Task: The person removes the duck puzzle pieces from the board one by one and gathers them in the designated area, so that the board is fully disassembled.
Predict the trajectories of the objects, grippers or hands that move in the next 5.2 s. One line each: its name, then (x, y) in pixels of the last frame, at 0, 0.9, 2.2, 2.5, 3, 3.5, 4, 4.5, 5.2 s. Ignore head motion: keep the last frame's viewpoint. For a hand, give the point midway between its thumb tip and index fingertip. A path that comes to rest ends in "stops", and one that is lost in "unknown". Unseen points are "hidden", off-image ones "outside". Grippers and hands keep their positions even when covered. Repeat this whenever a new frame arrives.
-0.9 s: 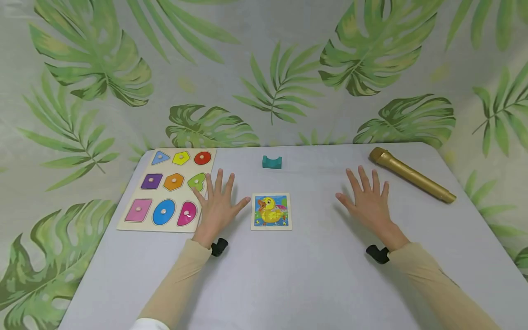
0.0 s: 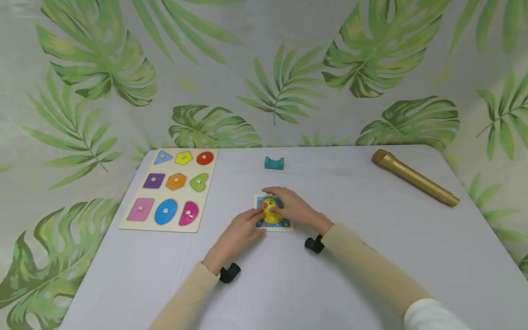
puzzle piece with orange beak: (262, 202) (263, 202) (285, 195) (305, 193) stops
right hand: (270, 200) (268, 202) (288, 189) (307, 188) (306, 185) (306, 190) (279, 197) (275, 202) (277, 197)

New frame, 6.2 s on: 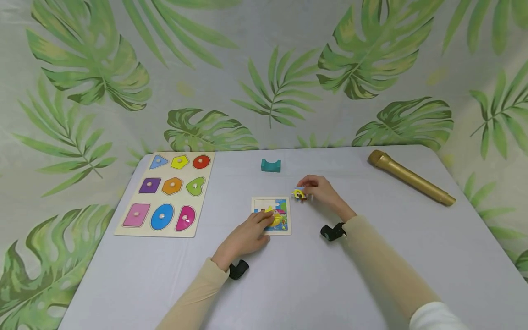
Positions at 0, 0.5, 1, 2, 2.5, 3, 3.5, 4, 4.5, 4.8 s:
puzzle piece with duck head: (299, 193) (315, 196) stops
blue and green corner puzzle piece: (281, 204) (281, 204) (281, 204) (281, 205) (281, 204) (281, 202) (298, 198) (329, 196) stops
right hand: (303, 188) (321, 192) (320, 193) (285, 202) (283, 206) (282, 201) (301, 194) (332, 193) stops

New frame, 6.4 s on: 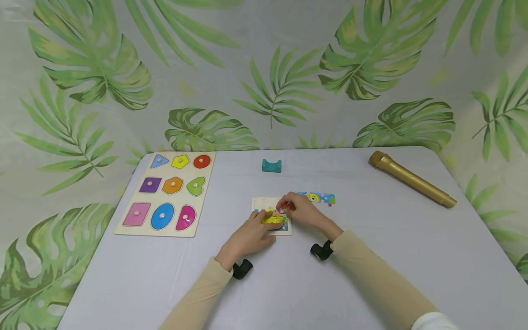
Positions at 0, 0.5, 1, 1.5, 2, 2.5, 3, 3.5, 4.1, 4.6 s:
pink puzzle piece with duck tail: (281, 214) (291, 212) (327, 210) stops
yellow puzzle piece with duck body: (272, 216) (272, 216) (272, 216) (272, 216) (272, 216) (272, 216) (270, 215) (269, 215) (278, 210) (312, 208)
left hand: (281, 230) (282, 230) (282, 229) (282, 230) (281, 230) (277, 232) (271, 233) stops
right hand: (286, 209) (296, 206) (329, 203) (333, 205) (332, 205) (294, 207) (275, 211) (273, 212) (283, 204) (315, 200)

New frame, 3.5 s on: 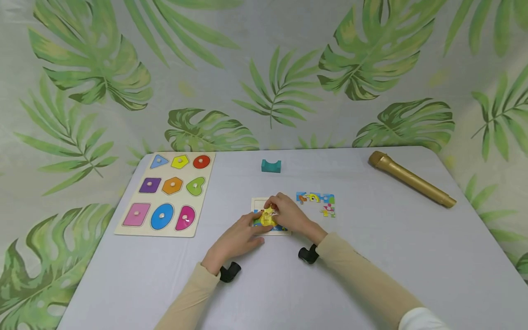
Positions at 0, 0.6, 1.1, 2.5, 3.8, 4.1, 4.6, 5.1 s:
yellow puzzle piece with duck body: (268, 215) (278, 211) (312, 208) (315, 212) stops
blue puzzle piece with duck chest: (258, 214) (258, 214) (258, 214) (258, 214) (259, 214) (260, 213) (280, 209) (301, 210)
left hand: (271, 233) (271, 232) (271, 233) (270, 232) (260, 231) stops
right hand: (273, 212) (282, 204) (315, 200) (314, 204) (265, 211) (263, 210) (284, 203) (304, 204)

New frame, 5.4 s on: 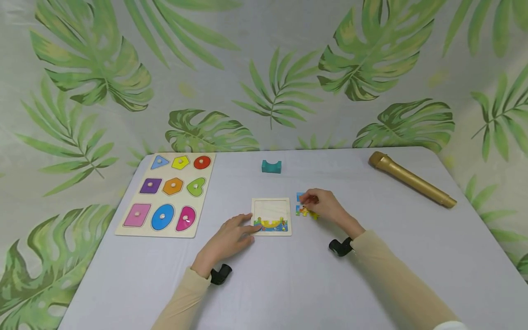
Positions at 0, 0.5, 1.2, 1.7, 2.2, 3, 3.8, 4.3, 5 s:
blue and yellow corner puzzle piece: (282, 226) (282, 226) (282, 226) (283, 225) (292, 221) (329, 223) hidden hidden (331, 226)
left hand: (260, 232) (263, 231) (276, 236) (275, 235) (275, 236) (275, 235) (275, 235) (267, 235) (262, 235)
right hand: (308, 204) (315, 210) (290, 217) (284, 219) (297, 214) (332, 217) (308, 214) (292, 215) (274, 223)

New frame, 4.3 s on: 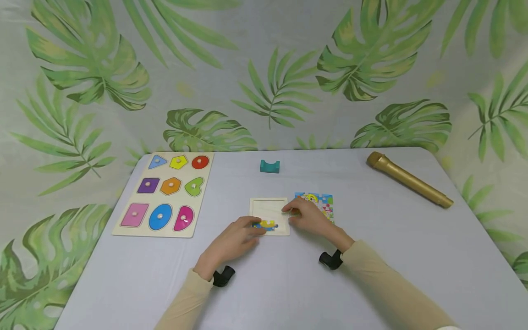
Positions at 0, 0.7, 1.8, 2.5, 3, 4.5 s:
puzzle piece with duck belly: (270, 226) (268, 224) (312, 222) (312, 226) hidden (314, 225)
right hand: (290, 215) (272, 223) (314, 217) (315, 221) (290, 221) unknown

